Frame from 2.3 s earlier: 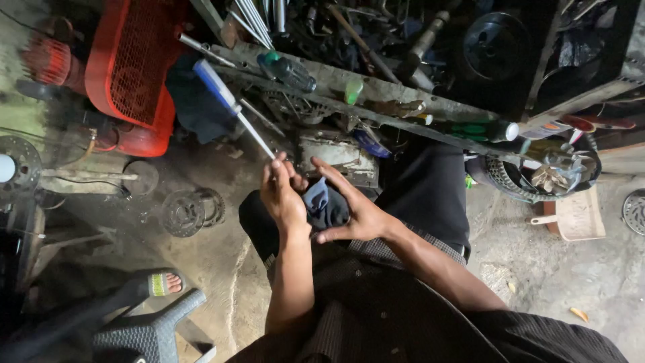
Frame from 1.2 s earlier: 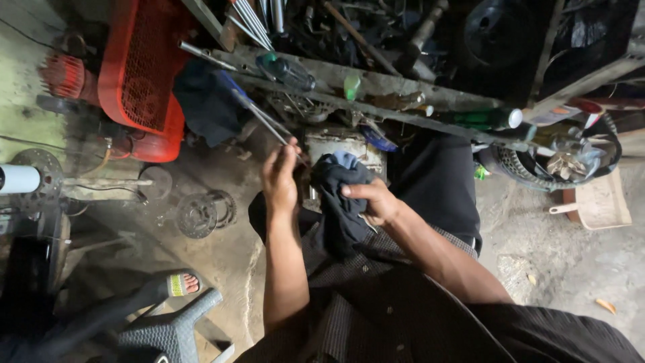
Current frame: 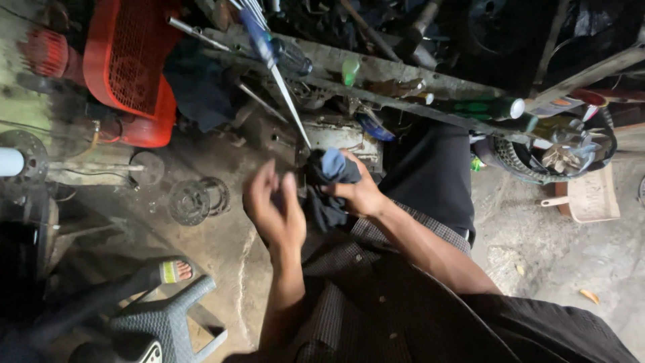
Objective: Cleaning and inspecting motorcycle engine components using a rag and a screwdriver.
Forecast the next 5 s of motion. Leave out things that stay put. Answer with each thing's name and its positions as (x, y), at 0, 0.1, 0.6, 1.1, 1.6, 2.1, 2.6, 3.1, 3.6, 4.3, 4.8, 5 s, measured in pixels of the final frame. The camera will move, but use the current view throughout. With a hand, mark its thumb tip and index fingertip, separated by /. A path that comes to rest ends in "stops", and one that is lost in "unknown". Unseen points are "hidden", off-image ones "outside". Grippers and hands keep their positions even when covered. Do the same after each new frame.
blue-handled screwdriver: (277, 78) (295, 61) (286, 87) (401, 99) (423, 75) (310, 104) (304, 131) (282, 121) (259, 111) (277, 33) (293, 20) (305, 16)
dark blue-black rag: (329, 186) (319, 177) (310, 187) (396, 144) (428, 133) (383, 178) (377, 183) (389, 136) (421, 149) (387, 162) stops
left hand: (288, 177)/(274, 165) (299, 226)/(296, 226) (317, 234)/(319, 232) (316, 234)/(320, 246) (350, 215)/(357, 225) (321, 169)/(326, 159) (289, 128)/(308, 126) (381, 171)/(382, 159) (260, 121)/(279, 112) (262, 43)/(284, 28) (275, 28)/(304, 22) (285, 25)/(314, 19)
right hand: (326, 190)/(325, 162) (316, 181)/(316, 147) (307, 199)/(312, 156) (418, 145)/(407, 71) (426, 134)/(428, 86) (389, 189)/(373, 162) (389, 190)/(378, 164) (394, 150)/(426, 102) (430, 170)/(446, 126) (384, 171)/(389, 147) (390, 171)/(393, 149) (390, 172)/(392, 150)

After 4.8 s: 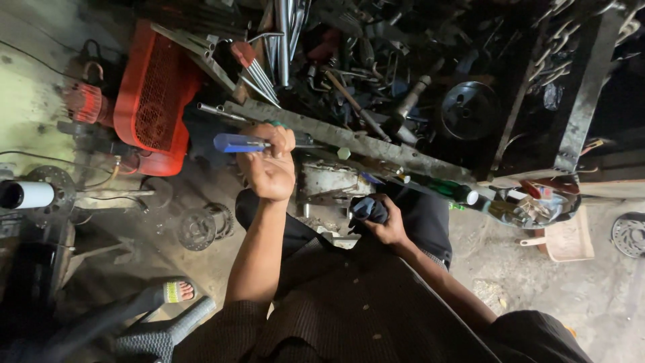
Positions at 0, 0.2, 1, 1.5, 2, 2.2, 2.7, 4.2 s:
blue-handled screwdriver: (263, 144) (272, 140) hidden hidden hidden hidden (318, 147) (318, 147)
dark blue-black rag: (368, 210) (367, 209) (365, 208) (363, 205) (364, 208) (366, 206) (363, 212) (312, 229)
green-handled screwdriver: (344, 154) (344, 154) (344, 154) (340, 155) (321, 143) (293, 151) (253, 211) (256, 196)
left hand: (247, 152)/(273, 140) (256, 149)/(283, 136) (321, 151)/(309, 130) (349, 162)/(342, 144) (317, 145)/(310, 126) (279, 159)/(261, 133) (222, 213)/(208, 187) (221, 185)/(223, 182)
right hand: (367, 220)/(370, 199) (367, 220)/(370, 200) (365, 218)/(367, 198) (362, 216)/(364, 197) (365, 219)/(373, 192) (366, 218)/(371, 196) (375, 218)/(373, 194) (306, 226)/(302, 215)

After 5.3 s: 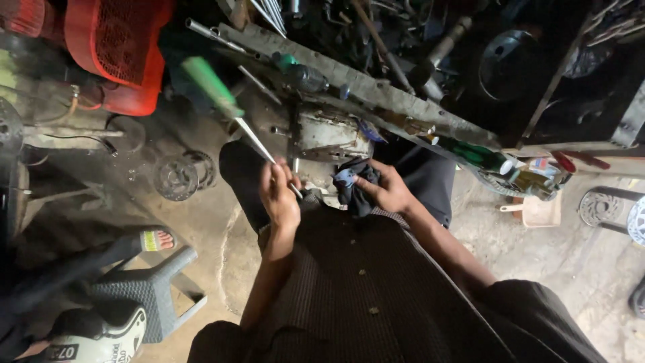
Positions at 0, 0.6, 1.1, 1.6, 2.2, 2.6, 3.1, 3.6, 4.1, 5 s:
dark blue-black rag: (356, 186) (311, 166) (328, 170) (331, 159) (342, 132) (384, 132) (384, 101) (358, 122) (373, 109) (353, 146)
green-handled screwdriver: (232, 110) (311, 130) (336, 128) (337, 121) (337, 131) (366, 148) (368, 135) (343, 140) (349, 136) (332, 191)
left hand: (275, 164)/(283, 158) (319, 208)/(322, 210) (316, 207)/(312, 225) (309, 197)/(311, 190) (317, 193)/(315, 187) (333, 205)/(336, 211) (340, 190)/(343, 196) (324, 183)/(324, 182) (311, 184)/(311, 188) (293, 202)/(292, 212)
right hand: (354, 179)/(355, 171) (305, 169)/(315, 129) (340, 181)/(335, 112) (338, 163)/(342, 107) (331, 131)/(353, 77) (400, 107)/(391, 67) (388, 105)/(411, 62) (375, 120)/(371, 99) (378, 93)/(395, 74) (345, 144)/(343, 123)

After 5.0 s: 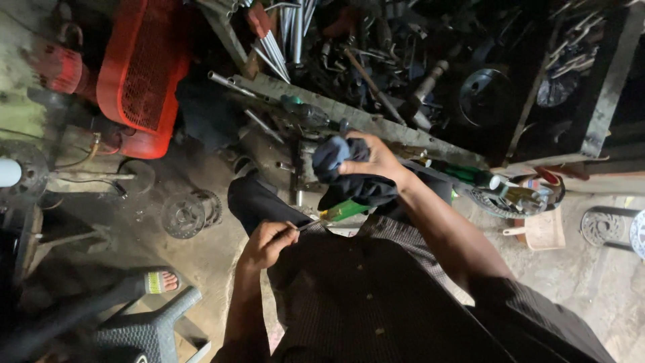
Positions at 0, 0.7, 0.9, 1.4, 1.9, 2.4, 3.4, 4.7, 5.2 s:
dark blue-black rag: (348, 171) (308, 187) (311, 182) (341, 139) (347, 129) (347, 136) (335, 153) (349, 144) (356, 136)
green-handled screwdriver: (331, 215) (280, 154) (287, 151) (318, 137) (330, 143) (325, 138) (311, 143) (340, 122) (347, 114)
left hand: (294, 226)/(293, 236) (295, 201)/(313, 194) (293, 205)/(306, 176) (316, 200)/(324, 212) (317, 188)/(311, 187) (322, 205)/(328, 213) (309, 201)/(316, 212) (332, 188)/(324, 188) (327, 183)/(333, 191)
right hand: (340, 170)/(337, 152) (308, 195)/(304, 155) (313, 224)/(315, 147) (332, 171)/(355, 104) (327, 146)/(370, 106) (331, 160)/(352, 110) (317, 179)/(343, 123) (336, 165)/(363, 121) (342, 156)/(367, 115)

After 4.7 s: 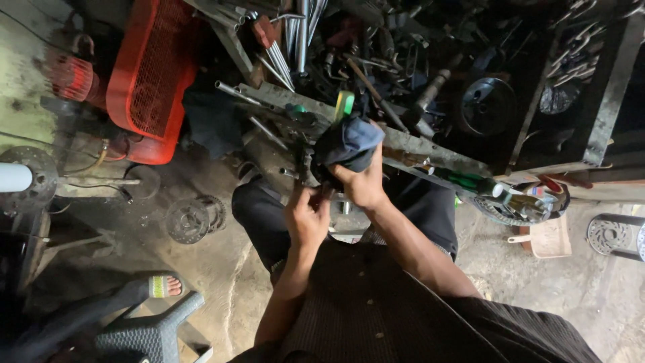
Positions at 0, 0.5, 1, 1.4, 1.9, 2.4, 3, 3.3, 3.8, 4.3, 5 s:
dark blue-black rag: (347, 147) (353, 139) (350, 145) (381, 125) (360, 133) (349, 145) (368, 129) (352, 141) (356, 150) (365, 186) (378, 164)
green-handled screwdriver: (338, 126) (344, 118) (342, 120) (340, 161) (333, 153) (333, 152) (350, 164) (334, 183) (327, 186) (338, 206) (335, 186)
left hand: (330, 191)/(322, 191) (324, 186)/(331, 194) (325, 196)/(330, 199) (324, 222)/(329, 231) (326, 207)/(333, 222) (322, 203)/(329, 216) (327, 206)/(329, 213) (320, 201)/(331, 200) (317, 198)/(316, 189) (325, 213)/(329, 204) (322, 199)/(326, 194)
right hand: (334, 168)/(360, 124) (339, 159)/(363, 119) (339, 163)/(362, 120) (369, 136)/(348, 125) (369, 141)/(350, 117) (351, 147)/(361, 106) (349, 146)/(366, 115) (338, 156)/(350, 130) (357, 157)/(361, 137) (365, 185)/(362, 164) (374, 171)/(379, 158)

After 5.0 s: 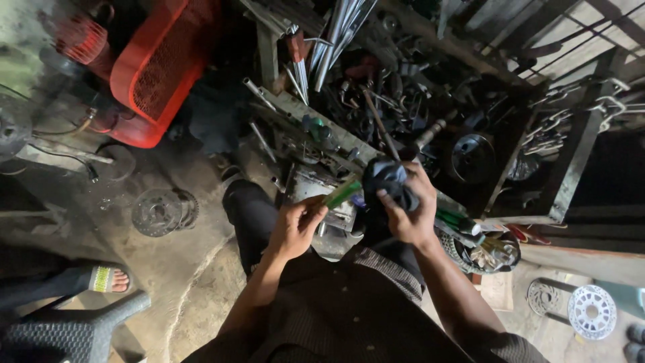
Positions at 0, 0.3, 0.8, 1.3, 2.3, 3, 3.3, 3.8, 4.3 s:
dark blue-black rag: (388, 185) (369, 187) (377, 165) (381, 162) (360, 183) (373, 175) (354, 203) (361, 199) (359, 187)
green-handled screwdriver: (336, 199) (339, 197) (348, 186) (349, 189) (339, 191) (342, 192) (347, 178) stops
left hand: (322, 208)/(325, 205) (330, 209)/(336, 198) (339, 209)/(334, 199) (335, 212)/(340, 203) (327, 209)/(335, 209) (331, 210)/(339, 212) (333, 209)/(339, 209) (331, 208)/(334, 203) (329, 207)/(334, 198)
right hand: (384, 190)/(389, 179) (366, 217)/(366, 192) (371, 176)/(382, 160) (373, 169)/(387, 155) (369, 201)/(371, 174) (373, 200)/(372, 174) (361, 220)/(360, 200) (362, 217)/(363, 193) (358, 213)/(357, 187)

